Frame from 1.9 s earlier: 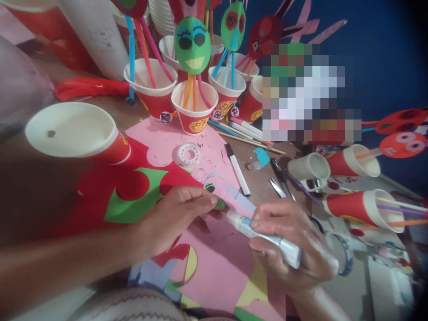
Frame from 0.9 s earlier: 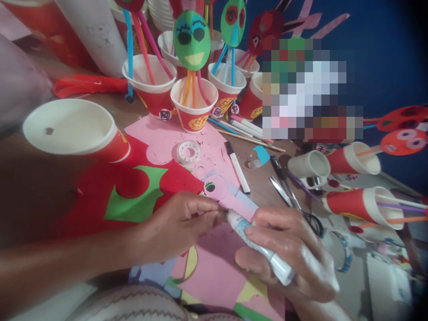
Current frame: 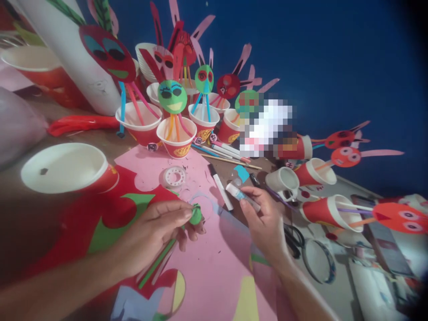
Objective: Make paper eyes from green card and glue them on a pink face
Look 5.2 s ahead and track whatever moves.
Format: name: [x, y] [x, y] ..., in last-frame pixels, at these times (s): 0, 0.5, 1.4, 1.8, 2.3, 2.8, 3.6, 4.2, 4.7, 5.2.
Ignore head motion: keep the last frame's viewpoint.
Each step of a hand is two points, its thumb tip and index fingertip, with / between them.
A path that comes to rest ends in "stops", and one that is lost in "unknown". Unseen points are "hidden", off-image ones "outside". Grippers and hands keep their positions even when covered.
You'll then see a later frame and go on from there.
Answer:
white glue tube: [243, 198] [217, 212] [198, 209] [199, 207] [197, 209] [198, 210] [200, 207] [201, 212] [199, 211] [246, 199]
green and black paper eye: [196, 215] [210, 233] [199, 220] [196, 217] [195, 217] [195, 217] [193, 214] [194, 216] [194, 219] [192, 208]
left hand: [196, 211]/[197, 220] [207, 230]/[219, 232] [194, 217]/[211, 216] [190, 213]/[203, 211] [189, 214]/[205, 211] [191, 214]/[206, 212] [189, 211]/[204, 210] [189, 210]/[204, 213] [191, 213]/[204, 220] [191, 204]/[199, 208]
right hand: [242, 200]/[243, 190] [229, 213]/[223, 205] [212, 215]/[207, 243] [213, 221]/[204, 236] [214, 207]/[199, 242] [214, 209]/[199, 237] [205, 224]/[208, 235] [200, 229]/[208, 231] [200, 229]/[201, 236] [256, 203]/[254, 198]

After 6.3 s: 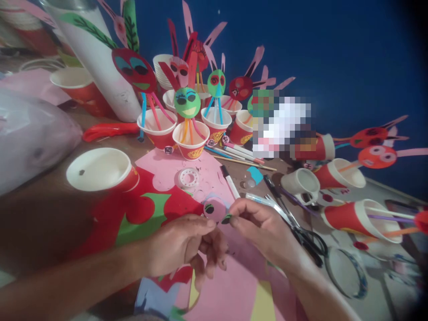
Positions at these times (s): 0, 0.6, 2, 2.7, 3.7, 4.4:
green and black paper eye: [227, 218] [220, 224] [226, 204] [232, 199] [224, 207] [224, 208]
packet of green straws: [175, 256] [175, 256] hidden [165, 219] stops
left hand: [215, 224]/[222, 253] [219, 223]/[213, 227] [189, 227]/[205, 215] [223, 260]/[221, 229] [223, 262]/[222, 226] [223, 264]/[221, 227]
right hand: [229, 219]/[232, 225] [224, 225]/[229, 230] [229, 203]/[230, 211] [235, 199]/[234, 206] [231, 205]/[231, 218] [229, 204]/[230, 216]

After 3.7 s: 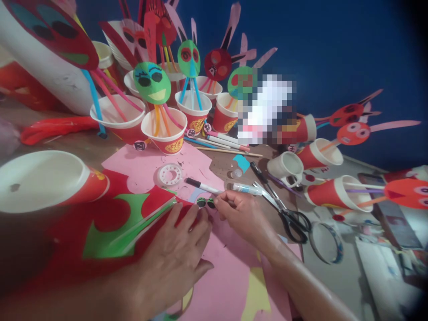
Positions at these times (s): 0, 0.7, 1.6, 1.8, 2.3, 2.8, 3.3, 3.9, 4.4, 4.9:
white glue tube: [247, 189] [247, 189] [247, 189] [247, 189] [247, 189] [247, 189] [247, 189] [247, 189] [239, 184] [248, 175]
white marker with black cap: [204, 186] [204, 186] [204, 186] [204, 186] [204, 186] [204, 186] [204, 186] [204, 186] [210, 189] [213, 182]
left hand: [215, 259]/[211, 222] [215, 261]/[210, 223] [216, 253]/[213, 222] [216, 253]/[214, 222] [216, 253]/[212, 222] [215, 253]/[212, 222] [214, 255]/[211, 222] [215, 259]/[209, 222] [215, 253]/[211, 223] [210, 248]/[210, 229]
right hand: [218, 200]/[219, 213] [217, 198]/[218, 210] [219, 198]/[219, 208] [227, 195]/[227, 203] [225, 210]/[215, 204] [225, 208]/[213, 200] [221, 208]/[210, 202] [216, 214]/[207, 210] [237, 197]/[228, 185] [229, 194]/[227, 191]

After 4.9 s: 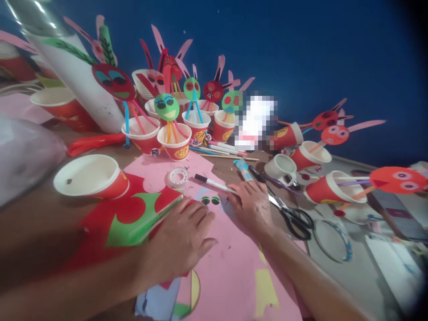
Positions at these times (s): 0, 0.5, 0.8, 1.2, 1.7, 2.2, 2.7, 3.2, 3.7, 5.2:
white marker with black cap: [215, 184] [227, 173] [224, 178] [206, 203] [204, 209] [196, 186] [196, 191] [191, 193] stops
black ballpoint pen: [262, 183] [262, 183] [262, 183] [262, 183] [262, 183] [262, 183] [262, 183] [266, 184] [265, 182] [317, 204]
left hand: [215, 238]/[214, 222] [203, 217]/[212, 216] [195, 203]/[207, 200] [187, 200]/[191, 181] [186, 206]/[193, 204] [179, 193]/[183, 192] [182, 198]/[185, 188] [211, 237]/[218, 242] [205, 230]/[211, 230] unknown
right hand: [230, 192]/[228, 190] [241, 190]/[237, 189] [242, 195]/[236, 194] [230, 212]/[223, 208] [231, 212]/[224, 203] [243, 188]/[238, 190] [264, 180]/[257, 183] [278, 184]/[278, 190] [270, 186]/[268, 188] [287, 187]/[276, 176]

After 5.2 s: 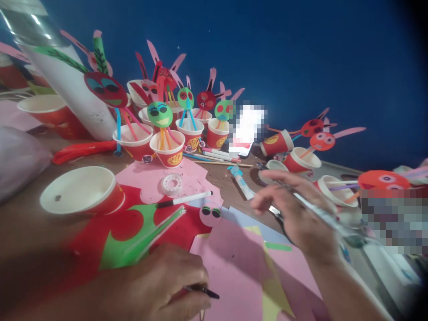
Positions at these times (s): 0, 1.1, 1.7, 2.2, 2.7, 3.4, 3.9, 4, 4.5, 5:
green and black paper eye: [217, 213] hidden hidden hidden [216, 213] [225, 219] [209, 239] stops
round pink paper face: [211, 216] [208, 216] [207, 216] [207, 217] [212, 216] [220, 217] [203, 241] [203, 240] [206, 242] [206, 242]
black ballpoint pen: [311, 208] [217, 225] [217, 222] [223, 218] [227, 207] [245, 203] [219, 222] [218, 222] [248, 220] [232, 248]
black pen cap: hidden [204, 274] [202, 268] [202, 267] [202, 268] [201, 269] [203, 289] [203, 294] [203, 288] [206, 286]
right hand: [281, 190]/[269, 180] [214, 224]/[208, 226] [216, 223]/[208, 227] [221, 219]/[211, 222] [215, 212]/[215, 204] [223, 209]/[226, 201] [211, 228]/[206, 224] [212, 228]/[205, 224] [220, 219]/[218, 210] [217, 268]/[208, 236]

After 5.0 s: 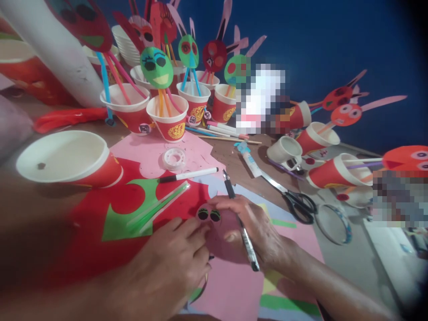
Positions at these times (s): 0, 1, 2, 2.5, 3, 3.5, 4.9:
black ballpoint pen: [241, 222] [271, 221] [265, 226] [271, 226] [270, 229] [269, 229] [272, 231]
black pen cap: [211, 257] [214, 249] stops
left hand: [209, 261]/[206, 258] [218, 251]/[210, 259] [218, 253]/[209, 256] [218, 252]/[208, 255] [218, 254]/[206, 255] [217, 258]/[205, 259] [219, 252]/[207, 259]
right hand: [225, 241]/[213, 211] [232, 209]/[233, 213] [225, 209]/[226, 213] [229, 209]/[231, 216] [229, 212]/[231, 218] [227, 209]/[229, 215] [231, 211]/[234, 219]

